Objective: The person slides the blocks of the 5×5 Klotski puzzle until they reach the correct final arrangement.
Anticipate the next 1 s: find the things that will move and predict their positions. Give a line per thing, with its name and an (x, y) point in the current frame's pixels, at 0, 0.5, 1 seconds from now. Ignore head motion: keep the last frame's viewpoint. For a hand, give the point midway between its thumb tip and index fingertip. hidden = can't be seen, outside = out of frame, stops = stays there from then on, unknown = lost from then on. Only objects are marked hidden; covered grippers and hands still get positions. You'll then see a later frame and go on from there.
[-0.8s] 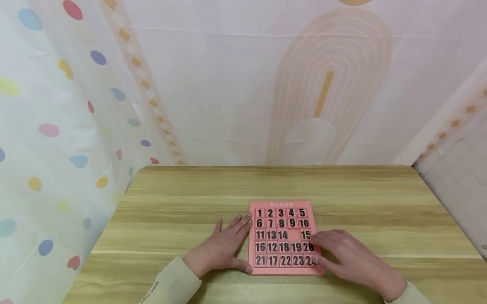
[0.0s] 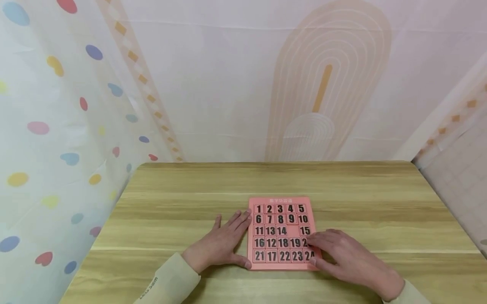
right hand: (295, 247) (282, 248) (273, 247)

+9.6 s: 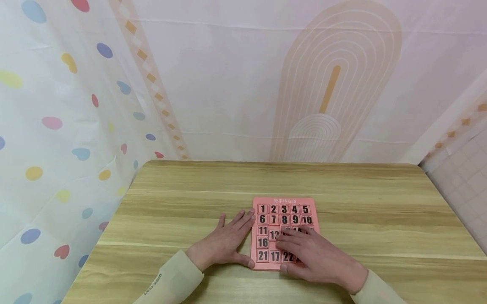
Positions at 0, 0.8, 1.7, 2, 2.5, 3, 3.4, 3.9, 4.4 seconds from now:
right hand: (266, 253) (266, 247) (292, 239) (293, 244) (285, 257) (277, 270) (272, 274) (269, 274) (267, 267)

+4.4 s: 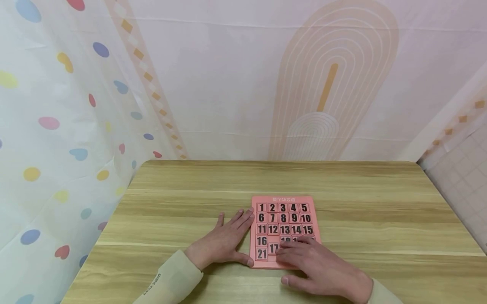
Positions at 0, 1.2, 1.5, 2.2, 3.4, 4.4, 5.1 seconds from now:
pink tile 22: (287, 255) (287, 255) (287, 255) (287, 254) (282, 255) (277, 254) (274, 254)
right hand: (266, 266) (265, 258) (268, 259) (280, 272) (275, 277) (269, 278) (267, 278)

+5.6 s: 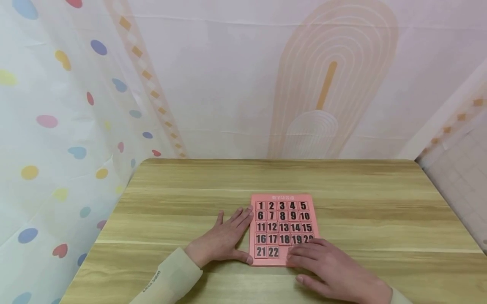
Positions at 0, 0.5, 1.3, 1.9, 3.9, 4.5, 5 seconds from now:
pink tile 23: hidden (298, 252) (298, 252) (294, 252) (285, 252) stops
right hand: (279, 267) (292, 268) (295, 273) (290, 272) (285, 270) (298, 267) (303, 269)

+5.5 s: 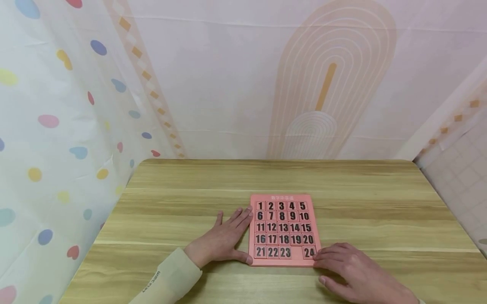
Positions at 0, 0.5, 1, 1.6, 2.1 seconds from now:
pink tile 24: (309, 253) (307, 252) (304, 252) (301, 252) (298, 252)

